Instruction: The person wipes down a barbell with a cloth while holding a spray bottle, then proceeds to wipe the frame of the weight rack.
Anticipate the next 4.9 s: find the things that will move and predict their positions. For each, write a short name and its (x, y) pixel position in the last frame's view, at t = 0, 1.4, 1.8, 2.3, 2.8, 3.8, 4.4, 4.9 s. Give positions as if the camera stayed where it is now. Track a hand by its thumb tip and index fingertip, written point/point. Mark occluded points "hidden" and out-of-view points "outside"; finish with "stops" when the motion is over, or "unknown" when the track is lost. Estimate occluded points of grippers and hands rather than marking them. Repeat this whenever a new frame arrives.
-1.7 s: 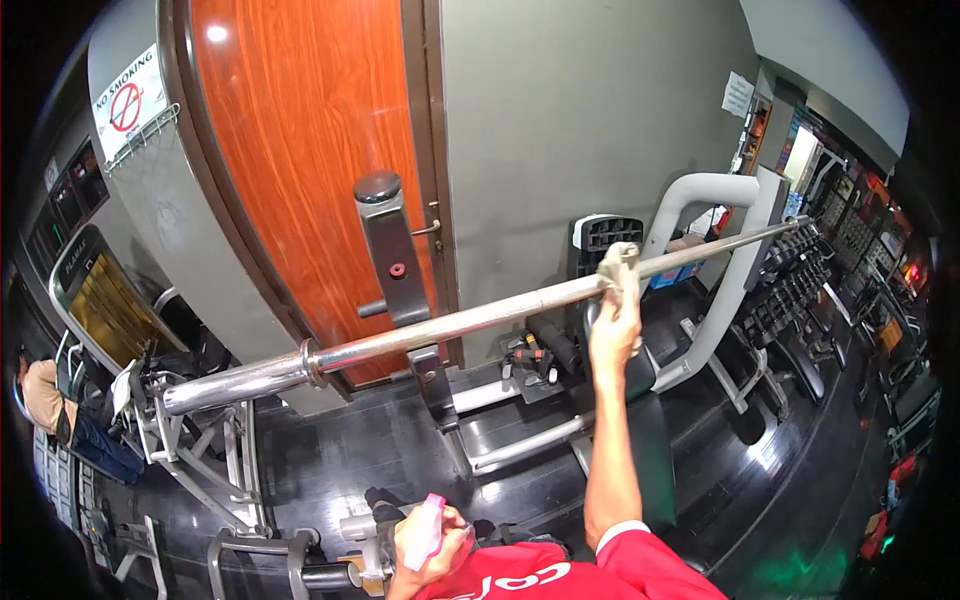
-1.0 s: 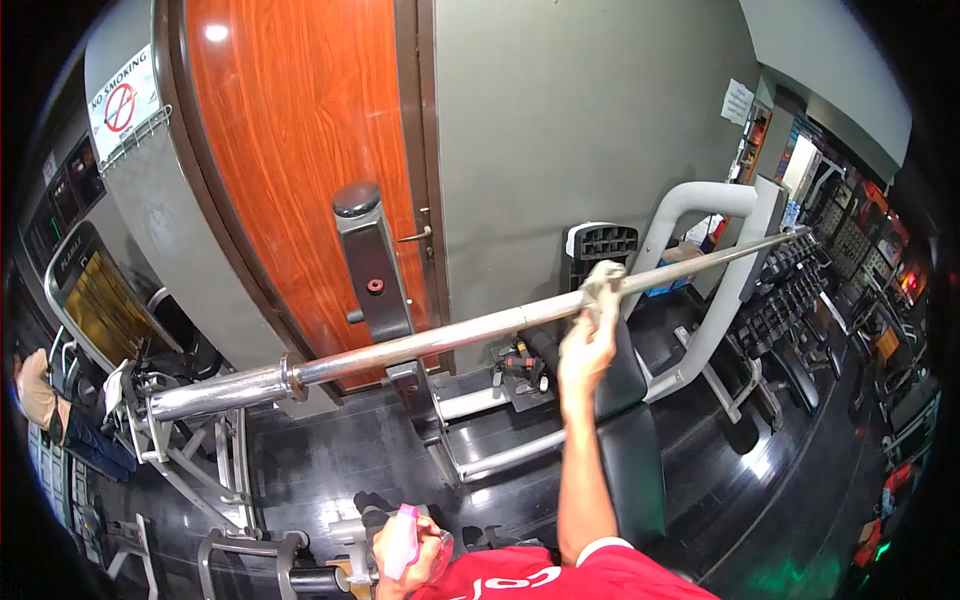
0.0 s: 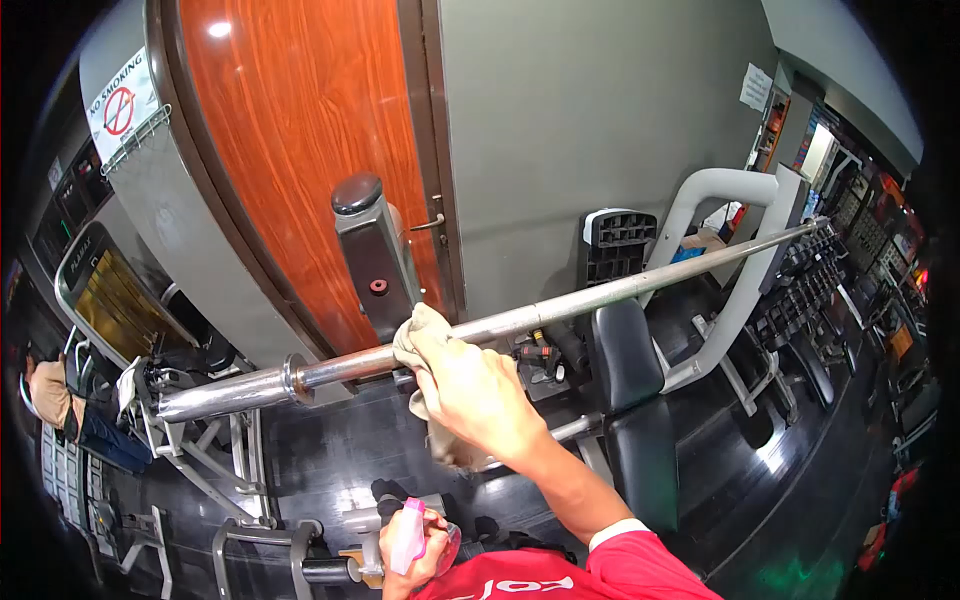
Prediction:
beige cloth: (425, 352) (443, 347) (624, 308) (463, 380) (567, 343) (448, 345) (601, 371) (554, 294)
pink spray bottle: (410, 538) (404, 533) (402, 519) (413, 518) (464, 485) (507, 437) (494, 485) (477, 490)
left hand: (440, 531)/(429, 517) (429, 527)/(417, 512) (427, 515)/(416, 498) (441, 512)/(430, 497) (494, 480)/(485, 465) (538, 433)/(531, 411) (519, 474)/(509, 458) (509, 480)/(495, 467)
right hand: (430, 366)/(435, 346) (464, 374)/(460, 334) (611, 331)/(626, 308) (482, 353)/(446, 359) (542, 320)/(540, 315) (495, 341)/(486, 364) (612, 356)/(592, 356) (560, 323)/(560, 302)

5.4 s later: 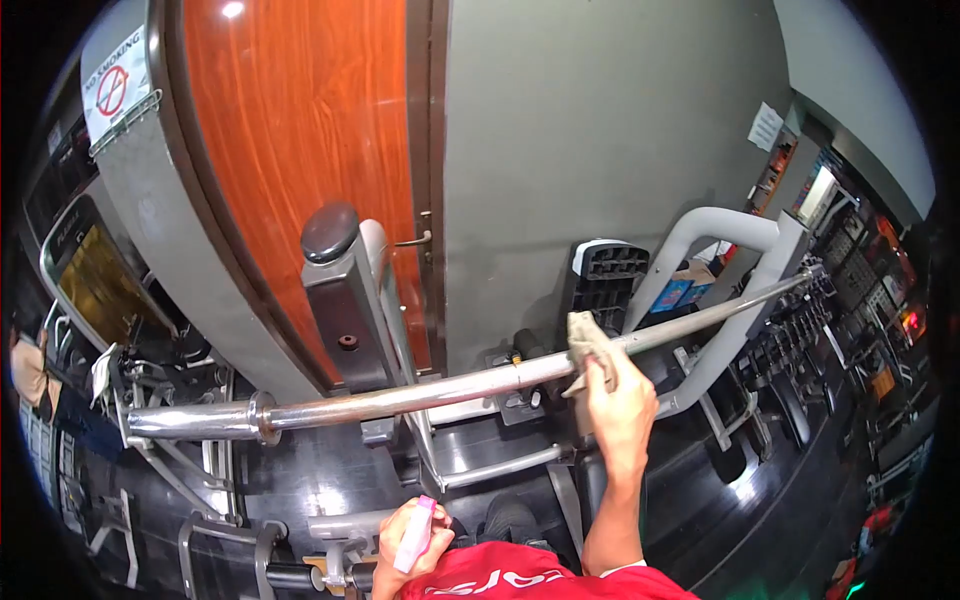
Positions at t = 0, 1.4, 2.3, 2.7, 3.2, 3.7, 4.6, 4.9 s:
beige cloth: (586, 348) (600, 370) (565, 372) (575, 384) (535, 387) (493, 400) (438, 414) (554, 370)
pink spray bottle: (415, 535) (412, 546) (393, 551) (388, 549) stops
left hand: (452, 531)/(439, 517) (445, 540)/(433, 525) (428, 546)/(414, 532) stops
right hand: (585, 365)/(590, 342) (594, 397)/(603, 363) (559, 400)/(591, 357) (591, 396)/(599, 363) (592, 335)/(596, 312) (515, 401)/(504, 353) (481, 406)/(467, 392) (571, 379)/(575, 348)

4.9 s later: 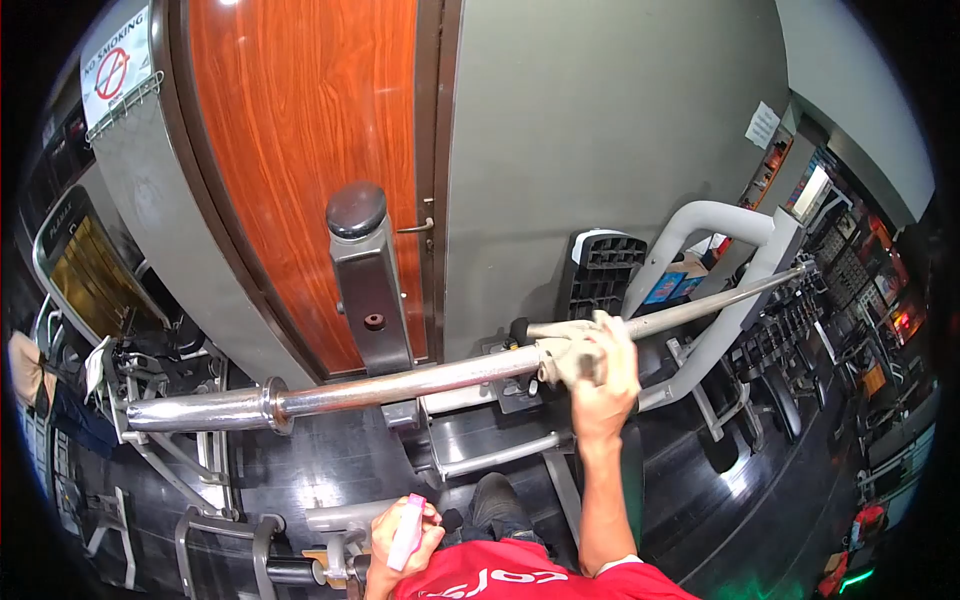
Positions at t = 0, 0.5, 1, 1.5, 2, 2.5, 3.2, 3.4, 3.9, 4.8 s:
beige cloth: (570, 351) (546, 366) (541, 343) (557, 361) (576, 343) (584, 335) (559, 338) (531, 385) (595, 343) (590, 339)
pink spray bottle: (406, 532) (415, 534) (413, 533) (414, 528) (408, 531) (419, 528) (431, 525) (436, 527) (425, 526) (420, 530)
left hand: (443, 528)/(429, 514) (451, 530)/(438, 517) (450, 529)/(436, 515) (448, 524)/(436, 510) (444, 525)/(432, 512) (454, 523)/(442, 507) (464, 519)/(453, 506) (471, 521)/(460, 505) (460, 520)/(449, 506) (455, 525)/(444, 511)
right hand: (586, 361)/(591, 329) (579, 374)/(577, 354) (573, 316)/(599, 297) (588, 361)/(572, 325) (594, 379)/(595, 337) (593, 377)/(593, 335) (566, 396)/(562, 351) (560, 398)/(566, 361) (577, 380)/(607, 335) (579, 378)/(600, 337)

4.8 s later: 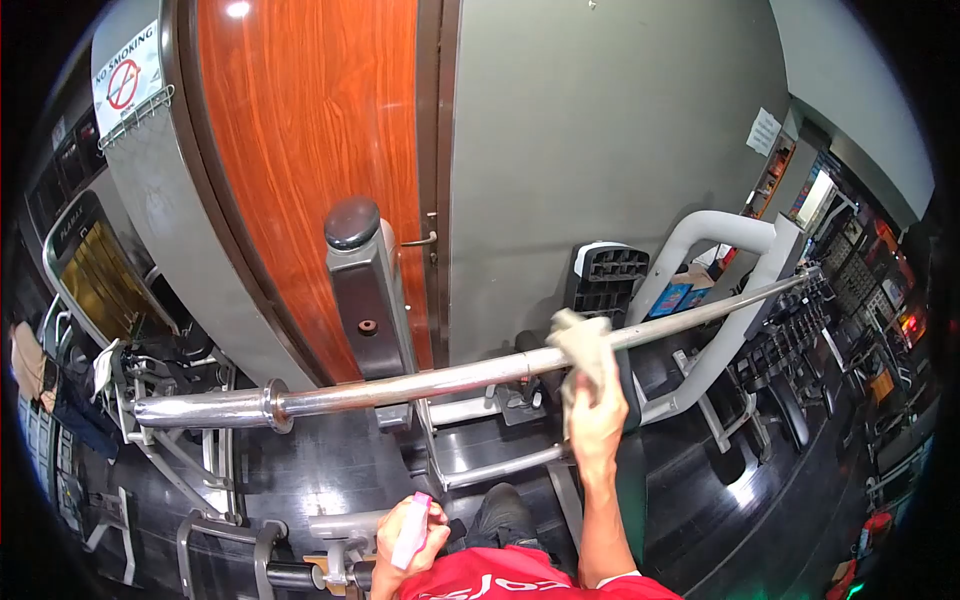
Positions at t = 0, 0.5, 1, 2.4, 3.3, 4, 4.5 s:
beige cloth: (582, 348) (604, 353) (594, 348) (606, 353) (497, 380) (536, 395) (493, 431)
right hand: (571, 387)/(592, 346) (582, 388)/(603, 348) (580, 391)/(604, 346) (583, 377)/(609, 345) (511, 412)/(519, 381) (556, 386)/(535, 373) (513, 416)/(494, 409)

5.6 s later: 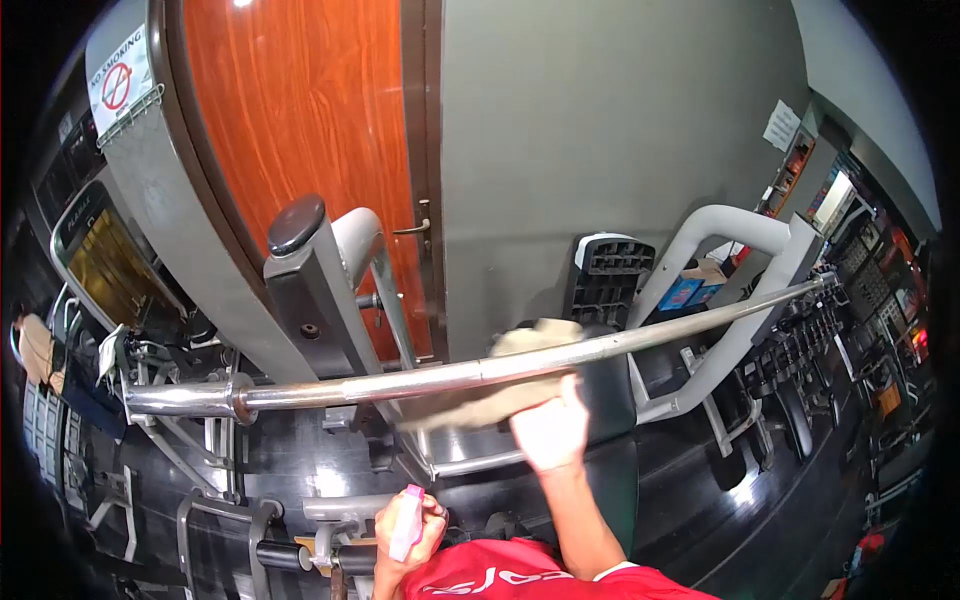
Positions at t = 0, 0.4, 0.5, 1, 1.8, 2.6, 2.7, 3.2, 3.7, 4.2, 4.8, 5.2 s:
beige cloth: (510, 387) (508, 427) (523, 432) (529, 312) (492, 379) (511, 365) (583, 354) (599, 348) (588, 340) (574, 319) (512, 276) (475, 259)
pink spray bottle: (406, 523) (404, 516) (400, 513) (387, 508) (373, 506) (376, 507) (374, 510) (379, 510) (388, 508) (397, 482) (443, 481) (454, 480)
left hand: (440, 518)/(429, 505) (433, 511)/(423, 496) (433, 511)/(422, 496) (419, 507)/(410, 493) (405, 507)/(396, 493) (407, 507)/(398, 493) (409, 509)/(398, 493) (414, 510)/(405, 494) (426, 508)/(415, 490) (454, 495)/(417, 449) (474, 459)/(429, 441) (517, 465)/(428, 439)
right hand: (572, 375)/(543, 357) (534, 398)/(518, 395) (542, 412)/(529, 409) (557, 278)/(550, 254) (512, 408)/(503, 362) (539, 385)/(532, 369) (582, 376)/(575, 356) (599, 378)/(595, 351) (600, 376)/(592, 349) (592, 301)/(584, 281) (525, 263)/(496, 257) (486, 239)/(465, 240)

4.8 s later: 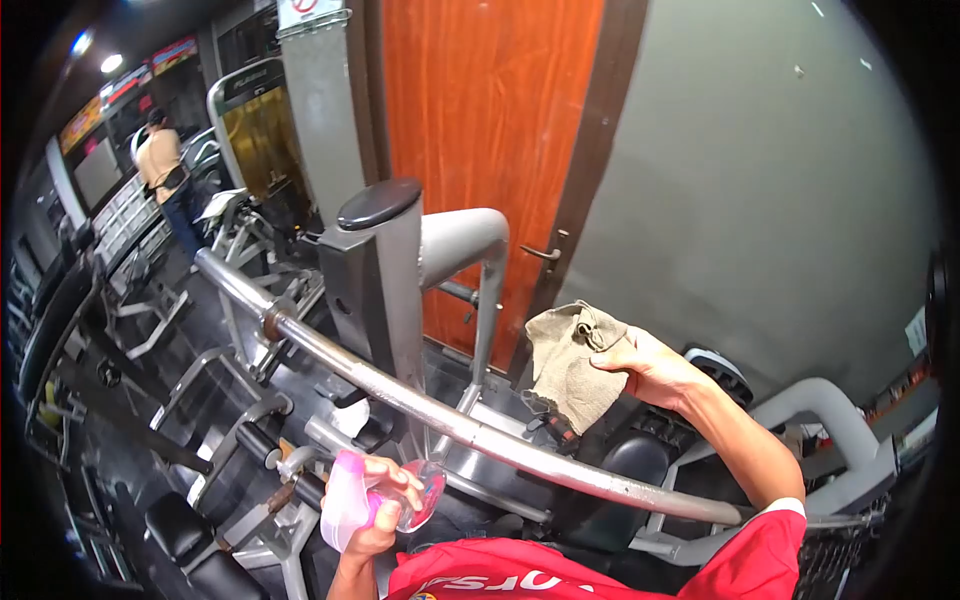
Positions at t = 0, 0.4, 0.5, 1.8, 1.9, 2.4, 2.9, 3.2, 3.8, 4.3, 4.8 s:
beige cloth: (573, 363) (551, 324) (557, 326) (565, 316) (541, 293) (370, 286) (475, 162) (370, 265) (472, 251) (404, 335) (432, 175)
pink spray bottle: (363, 499) (372, 506) (381, 508) (385, 437) (383, 439) (361, 467) (364, 466) (369, 482) (371, 486) (366, 482) (377, 486)
left hand: (402, 504)/(380, 462) (436, 534)/(377, 461) (439, 529)/(392, 467) (435, 442)/(411, 418) (437, 443)/(411, 417) (414, 463)/(386, 431) (414, 466)/(384, 430) (413, 480)/(383, 441) (425, 485)/(394, 444) (417, 477)/(387, 445) (428, 483)/(401, 451)
right hand: (591, 359)/(573, 334) (569, 311)/(555, 299) (572, 312)/(562, 298) (575, 299)/(561, 277) (557, 279)/(542, 254) (410, 332)/(376, 331) (491, 227)/(472, 167) (389, 319)/(358, 313) (514, 261)/(480, 223) (428, 356)/(410, 358) (460, 249)/(434, 204)

